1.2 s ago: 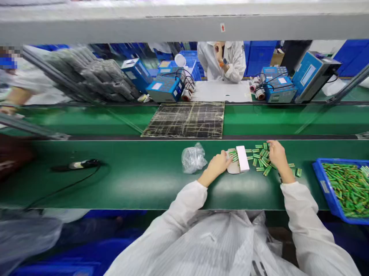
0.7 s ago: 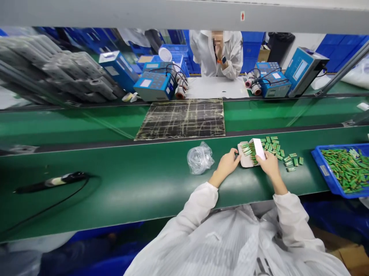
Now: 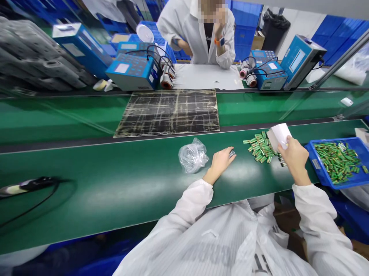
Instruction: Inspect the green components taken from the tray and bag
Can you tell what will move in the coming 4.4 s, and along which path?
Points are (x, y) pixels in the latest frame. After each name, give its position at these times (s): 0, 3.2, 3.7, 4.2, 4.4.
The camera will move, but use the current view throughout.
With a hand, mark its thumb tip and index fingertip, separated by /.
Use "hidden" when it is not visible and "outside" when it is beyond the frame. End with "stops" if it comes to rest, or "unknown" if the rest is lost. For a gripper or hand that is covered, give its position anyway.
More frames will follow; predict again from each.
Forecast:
small white cardboard box: (279, 137) (234, 158) stops
small yellow utility knife: hidden (276, 173) (295, 178) (314, 184) (318, 188)
green battery pack: hidden (268, 165) (272, 184) (294, 187) (302, 188)
left hand: (235, 155)/(233, 149) (275, 165)/(266, 174) (275, 184)/(259, 187) (306, 189)/(293, 188) (308, 188)/(295, 189)
right hand: (282, 144)/(289, 138) (279, 171)/(272, 177) (311, 170)/(306, 176) (305, 178)/(303, 185) (310, 180)/(307, 187)

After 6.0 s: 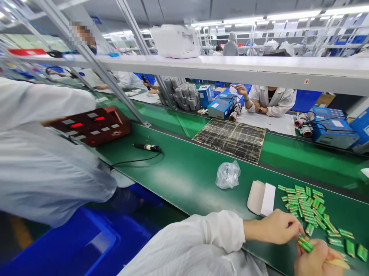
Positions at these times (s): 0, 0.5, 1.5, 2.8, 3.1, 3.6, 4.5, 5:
small yellow utility knife: (338, 263) outside outside hidden hidden (329, 274) (304, 240) (302, 244)
green battery pack: (305, 245) (324, 267) hidden hidden hidden hidden hidden hidden
green battery pack: hidden hidden hidden (295, 222) (287, 253) (282, 236) (296, 225) (295, 229)
left hand: (299, 232)/(302, 233) outside/(317, 261) outside (285, 236)/(269, 243) (291, 254)/(273, 250) (290, 238)/(272, 241) (300, 229)/(283, 236) (302, 240)/(279, 238)
right hand: (316, 240)/(316, 251) (340, 261)/(340, 275) outside (285, 222)/(294, 237) (275, 254)/outside (329, 270)/(312, 270) (308, 243)/(303, 258) (305, 247)/(302, 263)

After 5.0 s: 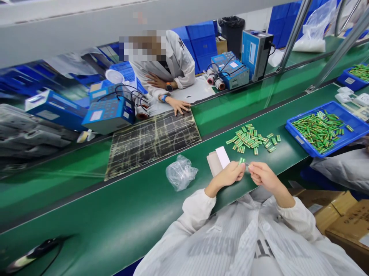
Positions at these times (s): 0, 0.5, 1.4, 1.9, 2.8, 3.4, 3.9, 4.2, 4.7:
small yellow utility knife: (248, 166) hidden hidden (235, 170) (230, 170) (249, 160) hidden hidden hidden
green battery pack: (242, 161) (241, 157) (228, 174) (227, 180) (227, 176) (241, 170) (283, 157) hidden hidden
left hand: (246, 164)/(237, 175) (242, 159)/(240, 168) (228, 176)/(221, 188) (233, 184)/(224, 187) (225, 179)/(224, 180) (242, 173)/(239, 170) (284, 160)/(275, 158) (322, 133)/(303, 137) (285, 170)/(272, 170)
right hand: (248, 166)/(254, 174) (244, 162)/(247, 171) (253, 142)/(259, 152) (228, 174)/(237, 177) (222, 175)/(232, 178) (242, 163)/(250, 170) (297, 158)/(298, 168) (311, 166)/(313, 175) (280, 166)/(281, 173)

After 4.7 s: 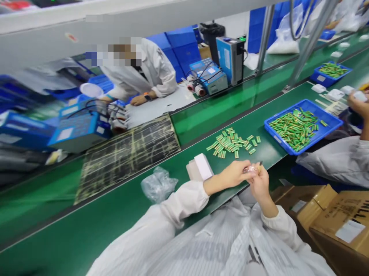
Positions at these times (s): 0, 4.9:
left hand: (256, 173)/(246, 173) (123, 211)/(150, 208)
right hand: (251, 168)/(255, 175) (150, 207)/(147, 212)

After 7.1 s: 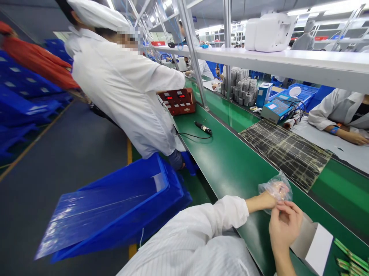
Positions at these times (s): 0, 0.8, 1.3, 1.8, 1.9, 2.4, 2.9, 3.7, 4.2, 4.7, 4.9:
crumpled clear plastic bag: (276, 189) (271, 191) (276, 192) (275, 193) (275, 194) (282, 200) (286, 205) (286, 200) stops
left hand: (288, 192)/(289, 192) (278, 179)/(282, 181) unknown
right hand: (276, 204)/(278, 207) (275, 209)/(280, 195) (261, 206)/(268, 185) (261, 209)/(268, 187) (262, 211)/(267, 190) (278, 221)/(272, 196) (282, 205)/(277, 211) (280, 207)/(278, 209) (280, 203)/(282, 205) (285, 205)/(283, 206) (280, 204)/(280, 202)

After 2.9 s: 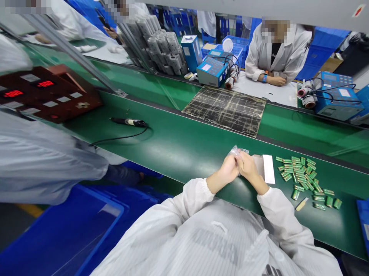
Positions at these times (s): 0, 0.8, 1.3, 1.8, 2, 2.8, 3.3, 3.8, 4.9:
crumpled clear plastic bag: (238, 154) (237, 151) (235, 149) (235, 152) (233, 151) (234, 154) (240, 147) (245, 151) (254, 169)
small yellow utility knife: (302, 205) (302, 205) (302, 205) (302, 205) (302, 205) (302, 205) (302, 205) (302, 205) (312, 207)
left hand: (241, 154)/(241, 153) (235, 149)/(240, 151) (236, 151)/(244, 151) unknown
right hand: (237, 156)/(236, 162) (238, 157)/(237, 160) (237, 155)/(238, 155) (241, 154)/(239, 156) (235, 156)/(235, 155) (240, 154)/(242, 145) (251, 153)/(253, 139) (234, 168)/(235, 164) (312, 211)/(310, 210)

